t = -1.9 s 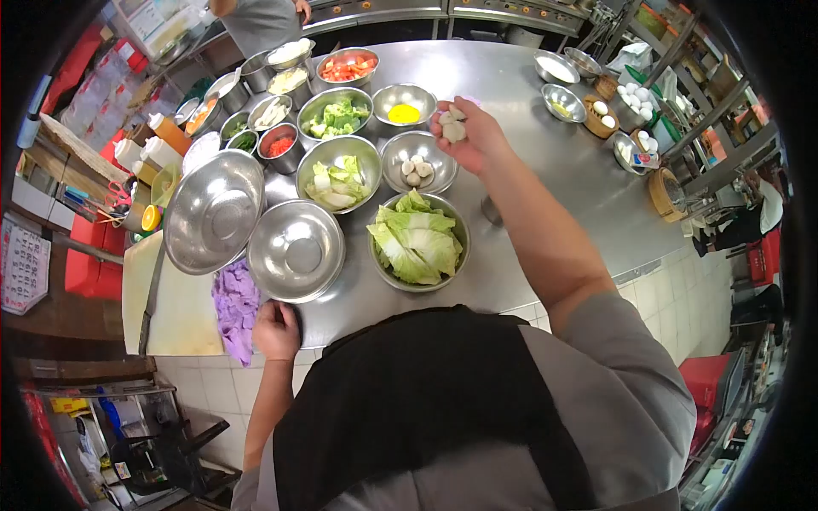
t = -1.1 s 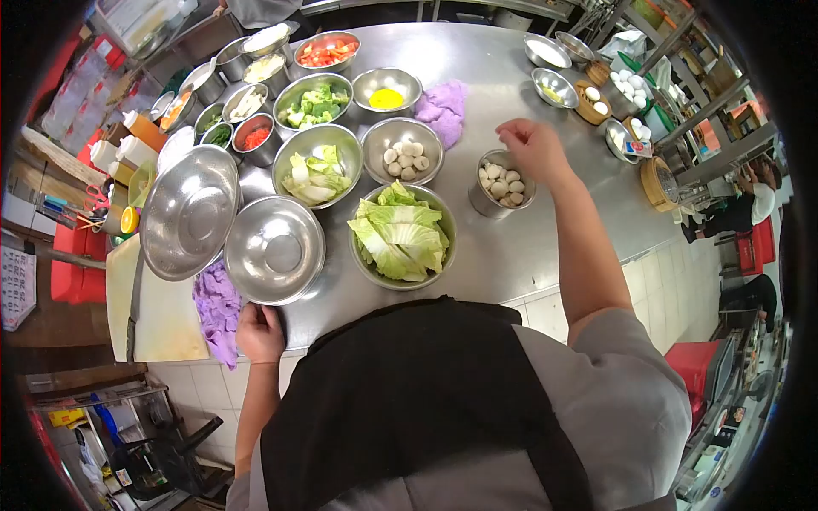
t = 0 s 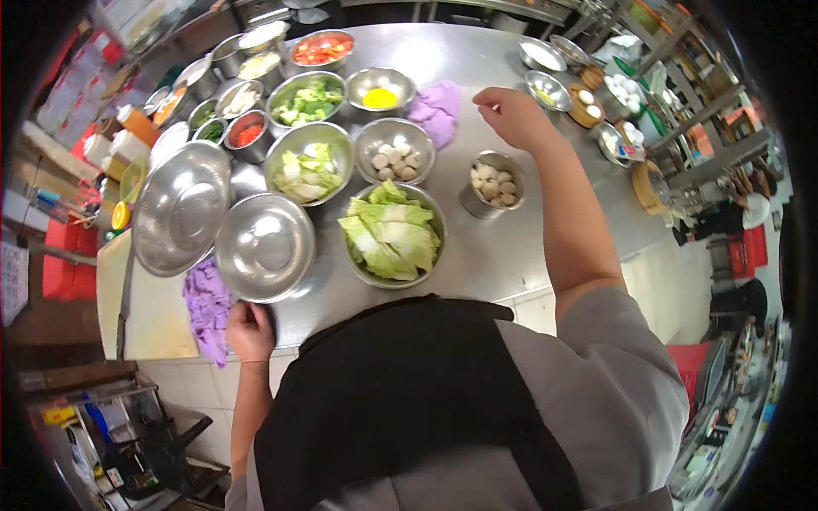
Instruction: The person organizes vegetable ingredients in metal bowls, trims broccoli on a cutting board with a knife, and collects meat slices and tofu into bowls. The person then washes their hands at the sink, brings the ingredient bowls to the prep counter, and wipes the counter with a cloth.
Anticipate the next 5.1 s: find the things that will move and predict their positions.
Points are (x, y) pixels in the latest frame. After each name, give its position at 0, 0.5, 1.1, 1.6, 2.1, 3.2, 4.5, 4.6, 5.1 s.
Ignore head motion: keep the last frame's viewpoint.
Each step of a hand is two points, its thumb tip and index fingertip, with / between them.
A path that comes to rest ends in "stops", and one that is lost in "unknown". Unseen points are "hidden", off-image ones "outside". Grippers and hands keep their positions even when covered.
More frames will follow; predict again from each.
steel cup of white mushrooms: (492, 184) (488, 196) (247, 85) (202, 69) (219, 81) stops
small steel bowl of white mushrooms: (394, 153) (394, 153) (394, 153) (394, 153) (394, 153) (451, 162) (472, 166) stops
steel mixing bowl: (265, 247) (265, 247) (265, 247) (265, 247) (265, 247) (265, 247) (265, 247) (263, 246) (254, 230)
left hand: (254, 301)/(254, 311) (255, 305)/(252, 311) (253, 318)/(248, 312) (251, 320)/(240, 315) (248, 318)/(239, 316) (256, 306)/(253, 311) (247, 305)/(245, 311) stops
right hand: (482, 109)/(477, 101) (508, 187)/(506, 190) (301, 67)/(298, 76) (218, 63)/(215, 71) (207, 30)/(215, 38) (481, 169)/(476, 170) (303, 218)/(311, 197) (297, 215)/(305, 198) (297, 190)/(307, 181)

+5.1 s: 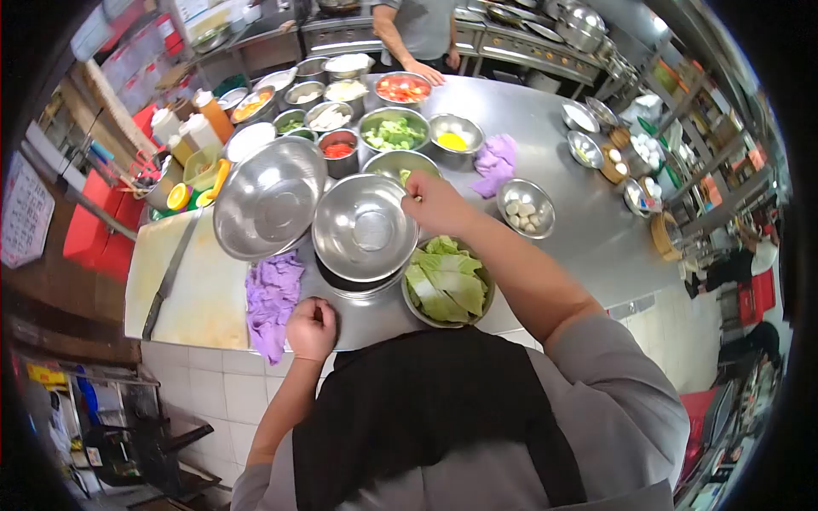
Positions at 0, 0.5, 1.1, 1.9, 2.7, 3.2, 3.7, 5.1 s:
steel mixing bowl: (364, 227) (470, 191) (493, 207) stops
handful of broccoli florets: hidden hidden hidden hidden (400, 137) (485, 150) hidden hidden
right hand: (404, 202)/(411, 196) (505, 201)/(498, 205) (476, 145)/(474, 146) (397, 113)/(398, 120) (404, 136)/(399, 131) (490, 144)/(475, 131) (406, 148)/(404, 138) (504, 133)/(500, 129)

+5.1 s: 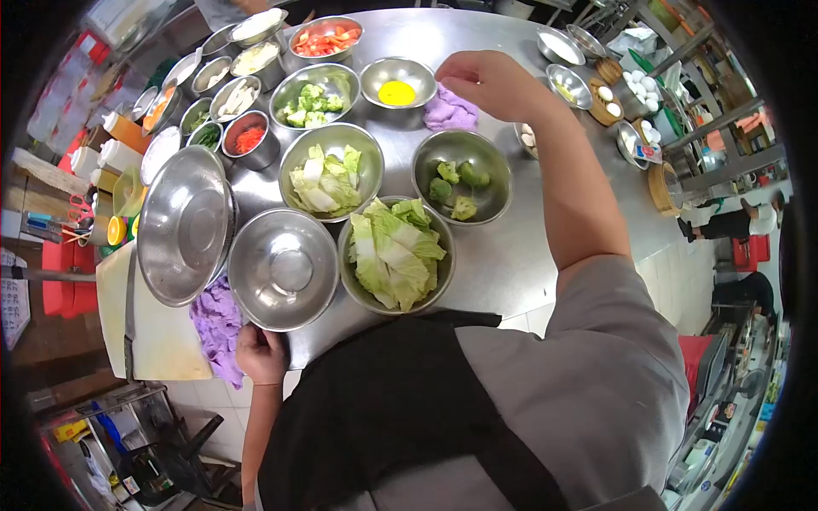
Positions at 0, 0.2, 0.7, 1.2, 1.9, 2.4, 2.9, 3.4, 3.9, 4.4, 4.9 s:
handful of broccoli florets: hidden hidden hidden hidden hidden hidden (340, 89) (482, 126) hidden hidden hidden
right hand: (448, 84)/(443, 77) (373, 78)/(369, 77) (314, 94)/(304, 86) (290, 107)/(294, 99) (330, 101)/(343, 100) (339, 88)/(334, 88) (343, 93)/(352, 80) (481, 132)/(488, 124) (410, 115)/(415, 114) (312, 104)/(302, 95) (324, 123)/(322, 113)

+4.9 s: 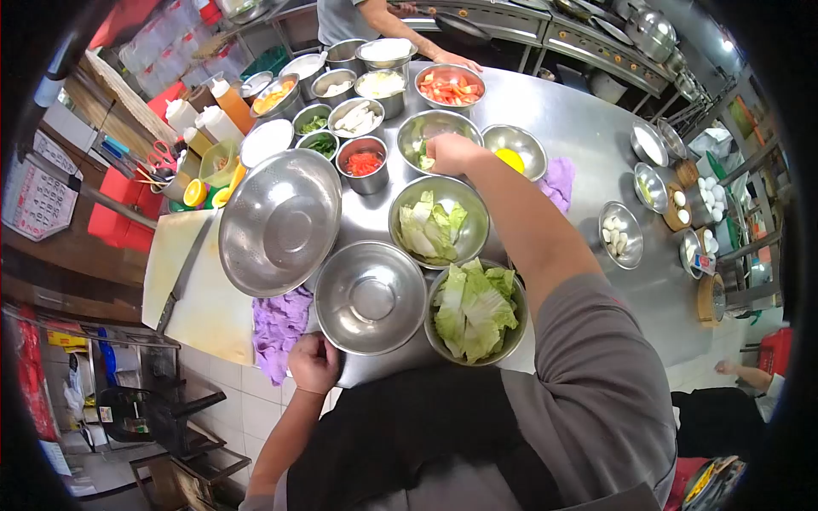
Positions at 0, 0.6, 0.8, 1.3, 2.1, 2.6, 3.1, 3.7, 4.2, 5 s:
broccoli floret: hidden hidden hidden hidden hidden hidden hidden (566, 277) (501, 368) (163, 372)
handful of broccoli florets: (427, 156) (564, 220) hidden hidden hidden hidden hidden hidden hidden hidden
left hand: (330, 338)/(325, 345) (327, 339)/(326, 342) (329, 339)/(326, 343) (329, 338)/(324, 343) (327, 339)/(323, 344) (326, 340)/(326, 342) (331, 339)/(327, 342) (306, 338)/(309, 340) (447, 413)/(437, 359) (168, 377)/(163, 369)
right hand: (438, 171)/(437, 161) (558, 239)/(555, 223) (539, 215)/(537, 201) (441, 154)/(439, 148) (450, 157)/(448, 148) (546, 152)/(544, 143) (647, 246)/(645, 238) (558, 280)/(565, 271) (514, 375)/(513, 361) (222, 370)/(221, 361)

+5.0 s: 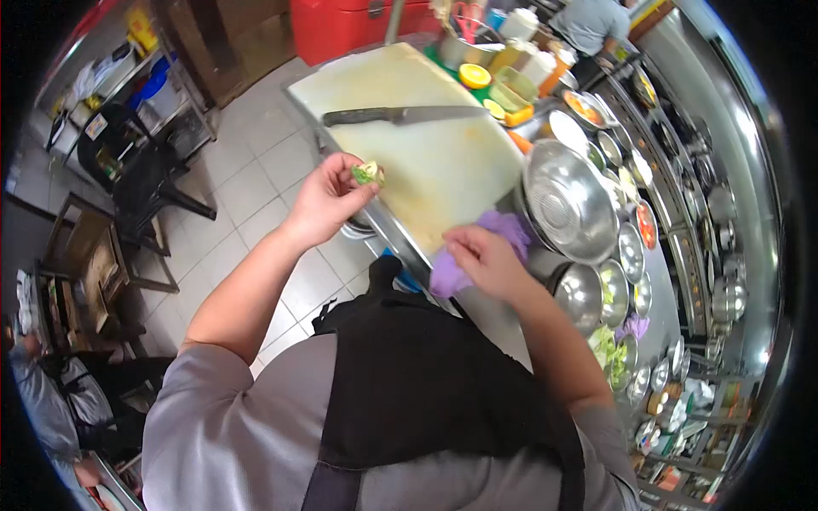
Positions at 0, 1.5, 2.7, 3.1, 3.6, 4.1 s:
black-handled kitchen knife: (403, 115) (475, 173) (461, 164) (464, 137) (469, 168) (469, 168)
broccoli floret: (368, 174) (421, 179) (391, 170) (361, 177) (353, 174) (404, 181)
left hand: (372, 187)/(370, 171) (411, 172)/(416, 169) (383, 165)/(394, 157) (352, 172)/(370, 165) (342, 167)/(358, 161) (398, 170)/(413, 169)
right hand: (453, 249)/(449, 237) (469, 258)/(483, 235) (472, 230)/(482, 215) (464, 182)/(461, 174) (507, 224)/(492, 230) (543, 225)/(525, 226)

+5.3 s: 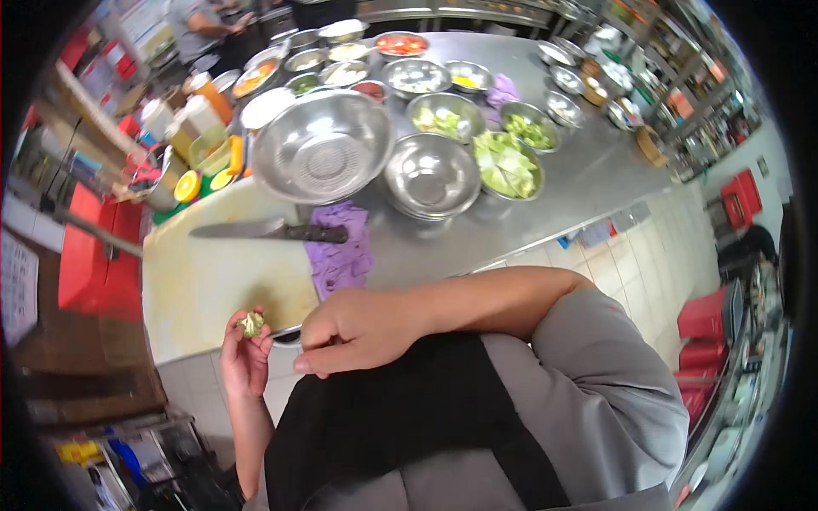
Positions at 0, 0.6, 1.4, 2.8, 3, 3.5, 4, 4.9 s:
small steel bowl of white mushrooms: (564, 110) (564, 110) (564, 110) (564, 110) (563, 109) (575, 135) (567, 113) (558, 138)
broccoli floret: (251, 324) (366, 288) (562, 115) hidden hidden hidden hidden hidden
left hand: (238, 327)/(243, 312) (349, 279)/(364, 271) (565, 102)/(542, 91) (537, 221)/(529, 226) (541, 223)/(535, 230) (525, 213)/(523, 223) (522, 217)/(519, 223) (523, 225)/(520, 227)
right hand: (309, 374)/(327, 371) (476, 263)/(474, 287) (618, 260)/(612, 273) (580, 128)/(575, 139) (574, 119)/(569, 130) (590, 150)/(587, 153) (584, 130)/(579, 130) (576, 150)/(568, 152)

